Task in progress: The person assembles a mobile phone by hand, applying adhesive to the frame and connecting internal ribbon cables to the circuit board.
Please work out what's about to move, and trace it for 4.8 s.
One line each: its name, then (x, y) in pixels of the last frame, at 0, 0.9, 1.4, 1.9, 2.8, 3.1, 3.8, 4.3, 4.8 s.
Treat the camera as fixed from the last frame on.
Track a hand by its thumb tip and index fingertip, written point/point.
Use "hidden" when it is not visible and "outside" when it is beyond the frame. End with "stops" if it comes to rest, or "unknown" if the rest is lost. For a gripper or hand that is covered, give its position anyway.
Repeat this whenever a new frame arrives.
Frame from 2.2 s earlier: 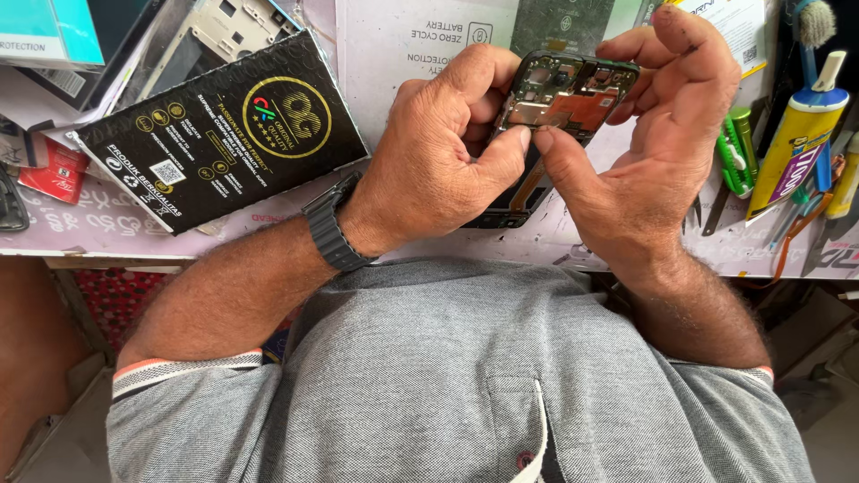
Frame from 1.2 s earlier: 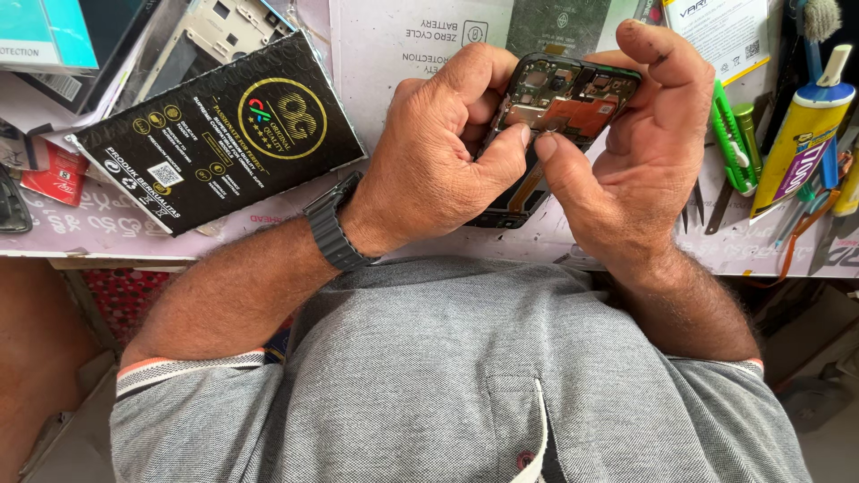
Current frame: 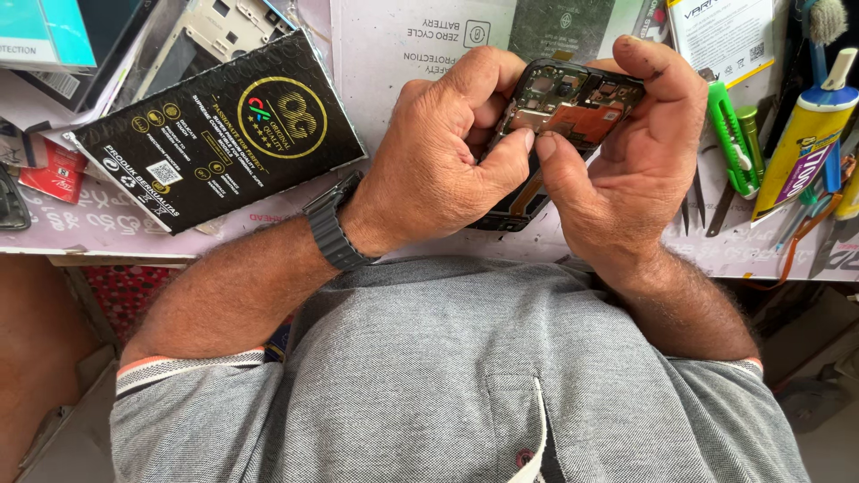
left hand: (530, 129)/(527, 94) (528, 129)/(527, 94) (528, 131)/(524, 100) (525, 127)/(521, 104) (528, 129)/(523, 105) (531, 133)/(526, 100) (524, 133)/(524, 85) (524, 144)/(526, 97) (524, 146)/(525, 105)
right hand: (548, 136)/(631, 61) (540, 136)/(632, 57) (541, 132)/(633, 52) (537, 133)/(631, 55) (538, 137)/(624, 57) (544, 139)/(618, 56) (544, 148)/(615, 62) stops

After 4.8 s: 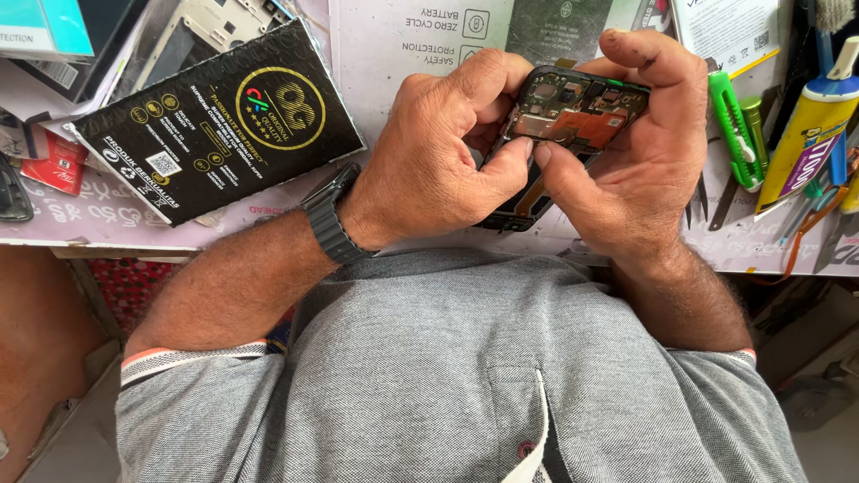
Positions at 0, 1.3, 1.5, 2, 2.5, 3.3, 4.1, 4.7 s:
left hand: (526, 139)/(526, 97) (531, 131)/(528, 90) (531, 131)/(528, 89) (529, 132)/(528, 96) (519, 140)/(525, 86) (520, 135)/(519, 81) (520, 135)/(524, 79) (524, 141)/(522, 87)
right hand: (547, 145)/(619, 54) (539, 140)/(603, 64) (539, 142)/(605, 64) (536, 143)/(603, 65) (542, 140)/(610, 64) (537, 137)/(547, 129) (532, 138)/(552, 133) (537, 141)/(590, 138)

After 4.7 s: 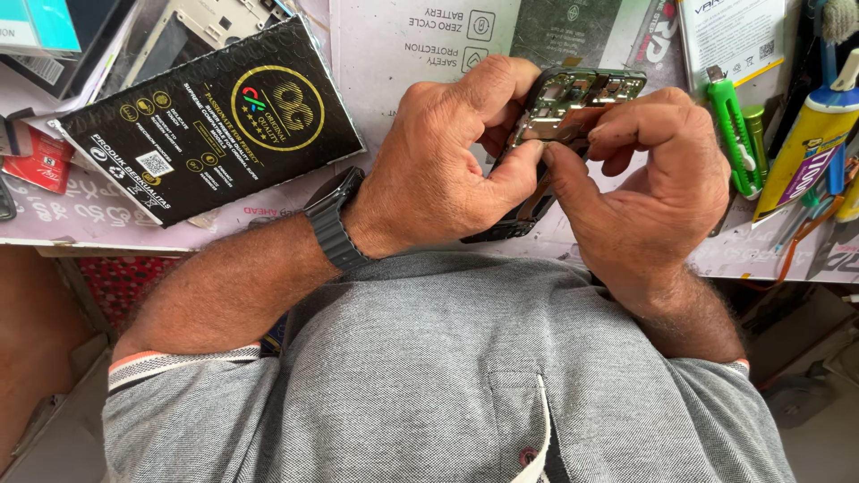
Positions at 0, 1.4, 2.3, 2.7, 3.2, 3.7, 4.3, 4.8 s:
opened smartphone with exposed circuit board: (548, 152) (556, 154) (553, 157) (551, 158) (551, 158) (550, 159) (580, 112) (576, 101)
left hand: (533, 145)/(535, 90) (533, 146)/(534, 103) (528, 147)/(529, 107) (532, 147)/(531, 108) (534, 144)/(530, 107) (531, 140)/(531, 110) (567, 66)/(580, 38) (569, 60)/(580, 20)
right hand: (545, 144)/(601, 144) (560, 151)/(679, 61) (556, 151)/(666, 67) (554, 150)/(660, 68) (553, 150)/(654, 65) (555, 145)/(647, 64) (595, 82)/outside (586, 76)/outside

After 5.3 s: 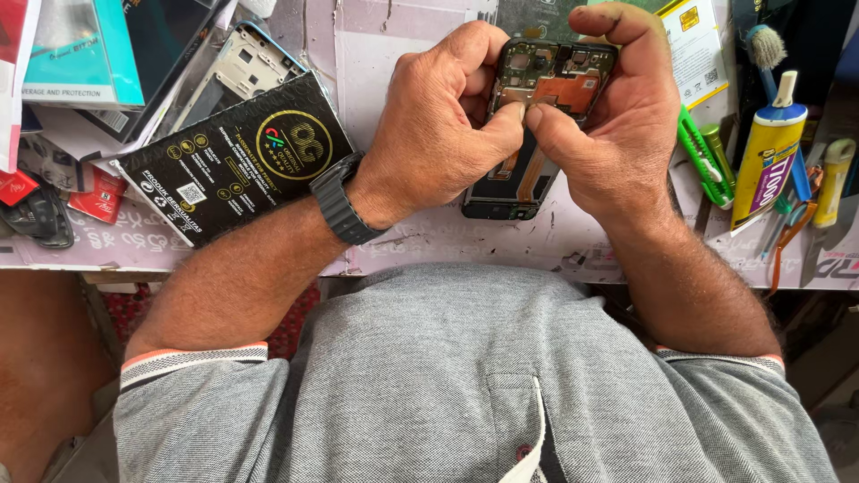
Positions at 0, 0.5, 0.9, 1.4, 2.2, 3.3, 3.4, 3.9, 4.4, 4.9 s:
left hand: (519, 103)/(518, 73) (519, 103)/(513, 81) (520, 104)/(513, 80) (498, 102)/(515, 77) (522, 100)/(516, 83) (517, 105)/(514, 81) (519, 107)/(515, 82) (517, 112)/(517, 81) (514, 100)/(512, 79) (518, 102)/(513, 80)
right hand: (533, 110)/(584, 17) (531, 112)/(575, 23) (529, 112)/(579, 27) (551, 114)/(585, 18) (533, 109)/(576, 28) (528, 116)/(568, 34) (529, 120)/(566, 35) (536, 124)/(564, 31) (573, 115)/(588, 19) (549, 108)/(579, 31)

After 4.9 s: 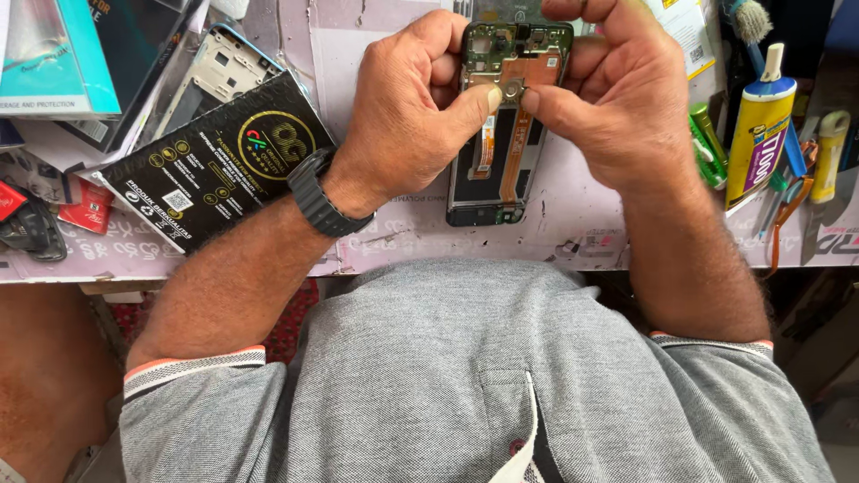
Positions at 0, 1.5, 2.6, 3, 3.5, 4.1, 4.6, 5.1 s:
opened smartphone with exposed circuit board: (503, 122) (508, 96) (512, 99) (513, 99) (514, 98) (512, 102) stops
left hand: (495, 87)/(488, 65) (484, 61)/(485, 21) (486, 69)/(490, 39) (487, 66)/(488, 40) (490, 66)/(488, 59) (487, 72)/(487, 52) (485, 83)/(491, 54) (484, 79)/(487, 51)
right hand: (528, 92)/(552, 12) (480, 131)/outside (491, 112)/(523, 35) (490, 108)/(520, 35) (493, 106)/(524, 37) (493, 112)/(526, 38) (492, 107)/(521, 52) (493, 113)/(522, 50)

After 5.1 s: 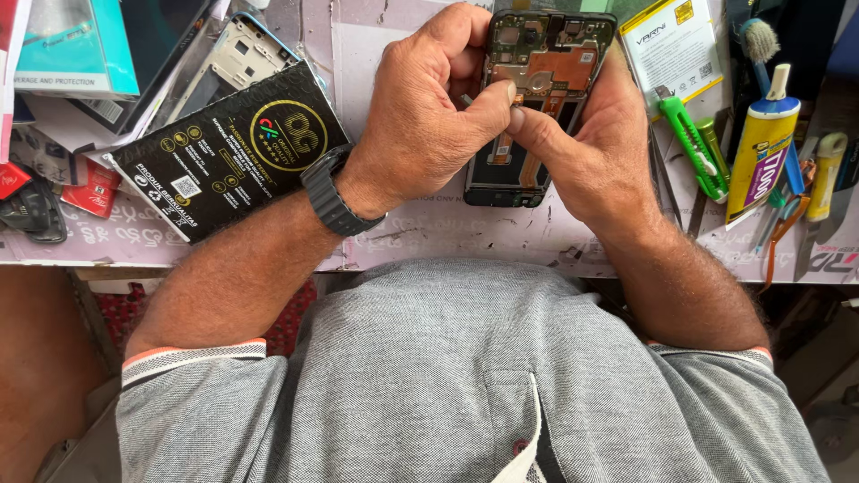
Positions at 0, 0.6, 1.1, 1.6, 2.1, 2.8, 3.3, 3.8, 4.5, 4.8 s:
left hand: (508, 82)/(513, 55) (506, 81)/(511, 58) (509, 83)/(514, 54) (504, 119)/(512, 25) (504, 136)/outside (500, 124)/(519, 17) (506, 145)/(524, 27) (503, 136)/(518, 24) (510, 114)/(516, 31) (509, 109)/(509, 36)
right hand: (514, 117)/(545, 56) (516, 113)/(541, 62) (515, 122)/(546, 59) (525, 104)/(552, 49) (536, 103)/(563, 61) (534, 110)/(588, 2) (526, 109)/(584, 8) (528, 118)/(588, 3) (533, 121)/(586, 1) (529, 114)/(581, 8)

